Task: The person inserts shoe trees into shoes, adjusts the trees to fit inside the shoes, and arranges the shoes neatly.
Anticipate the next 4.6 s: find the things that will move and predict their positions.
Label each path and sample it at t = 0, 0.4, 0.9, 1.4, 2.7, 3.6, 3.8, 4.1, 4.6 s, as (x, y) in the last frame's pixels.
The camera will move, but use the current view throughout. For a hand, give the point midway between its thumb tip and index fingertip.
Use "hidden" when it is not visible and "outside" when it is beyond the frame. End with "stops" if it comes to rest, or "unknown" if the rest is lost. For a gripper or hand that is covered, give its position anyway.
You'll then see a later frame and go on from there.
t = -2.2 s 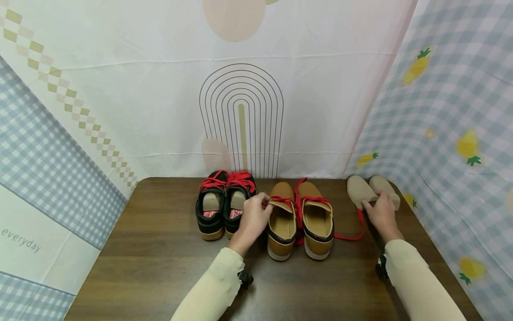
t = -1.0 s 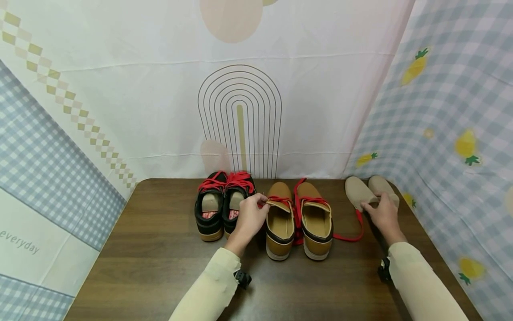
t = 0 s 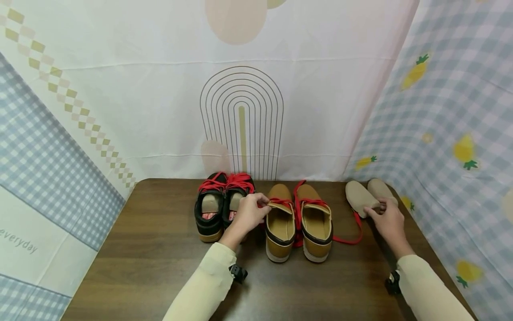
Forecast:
beige cardboard shoe tree: (360, 197) (359, 198) (357, 198) (353, 199) (332, 209) (317, 221) (312, 224) (307, 230) (299, 233)
right hand: (373, 203) (374, 203) (373, 205) (371, 205) (352, 212) (338, 224) (334, 227) (329, 232) (318, 236)

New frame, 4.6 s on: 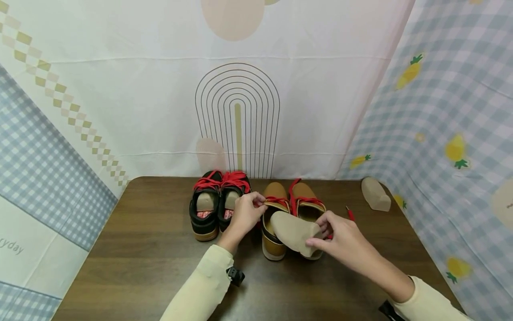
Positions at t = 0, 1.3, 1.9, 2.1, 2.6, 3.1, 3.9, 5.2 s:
beige cardboard shoe tree: (294, 232) (279, 225) (278, 226) (278, 226) (277, 222) stops
right hand: (313, 234) (288, 227) (286, 225) (285, 224) (282, 217) (280, 217) (278, 217) (277, 211)

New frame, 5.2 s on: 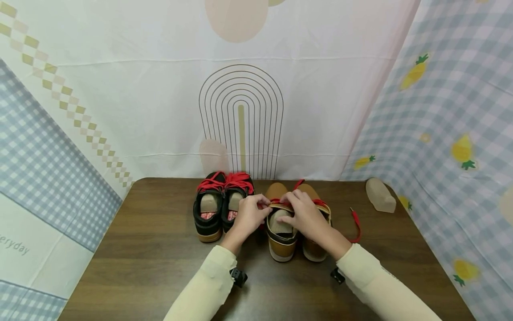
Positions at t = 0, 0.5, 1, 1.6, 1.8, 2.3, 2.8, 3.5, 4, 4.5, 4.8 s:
right hand: (281, 212) (282, 211) (281, 212) (280, 211) (281, 211) (281, 210) (282, 209) (285, 210) (291, 206) (303, 207) (308, 209)

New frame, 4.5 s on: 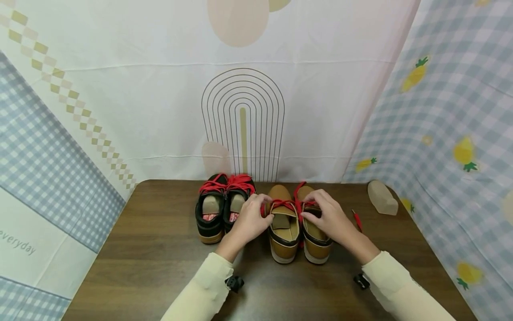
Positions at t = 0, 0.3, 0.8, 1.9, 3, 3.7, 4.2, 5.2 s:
left hand: (274, 208) (278, 208) (290, 208) (306, 207) (314, 201) (315, 202) (313, 204) (309, 207)
right hand: (304, 208) (309, 210) (322, 213) (369, 202) (393, 197) (391, 199) stops

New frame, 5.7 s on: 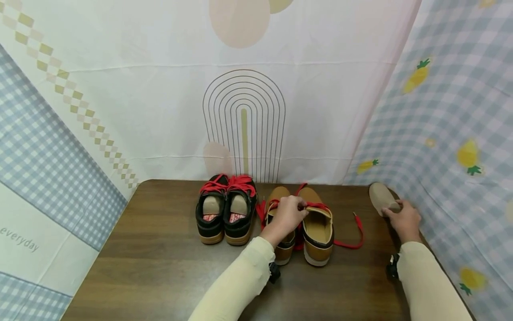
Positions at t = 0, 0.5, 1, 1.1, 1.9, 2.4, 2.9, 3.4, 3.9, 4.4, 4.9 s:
beige cardboard shoe tree: (384, 199) (384, 199) (384, 199) (384, 200) (382, 203) (377, 204) (372, 208) (366, 212) (360, 215) (353, 222) (347, 229)
right hand: (392, 205) (393, 205) (393, 205) (393, 205) (393, 207) (389, 210) (386, 212) (381, 216) (376, 220) (369, 225) (363, 233)

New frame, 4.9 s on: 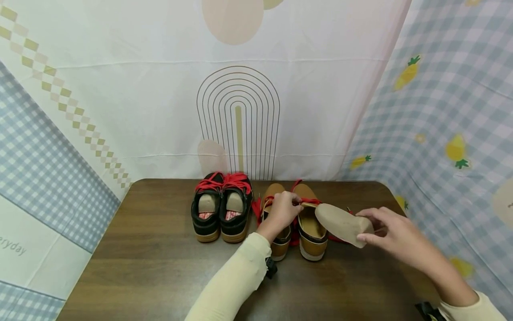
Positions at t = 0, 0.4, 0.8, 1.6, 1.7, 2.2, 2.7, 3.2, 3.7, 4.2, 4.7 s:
beige cardboard shoe tree: (342, 224) (336, 231) (328, 229) (318, 224) (317, 224) (315, 222) (313, 221) stops
right hand: (357, 227) (349, 232) (340, 231) (326, 223) (325, 222) (322, 219) (318, 218) (316, 217) (315, 217) (314, 217) (315, 212)

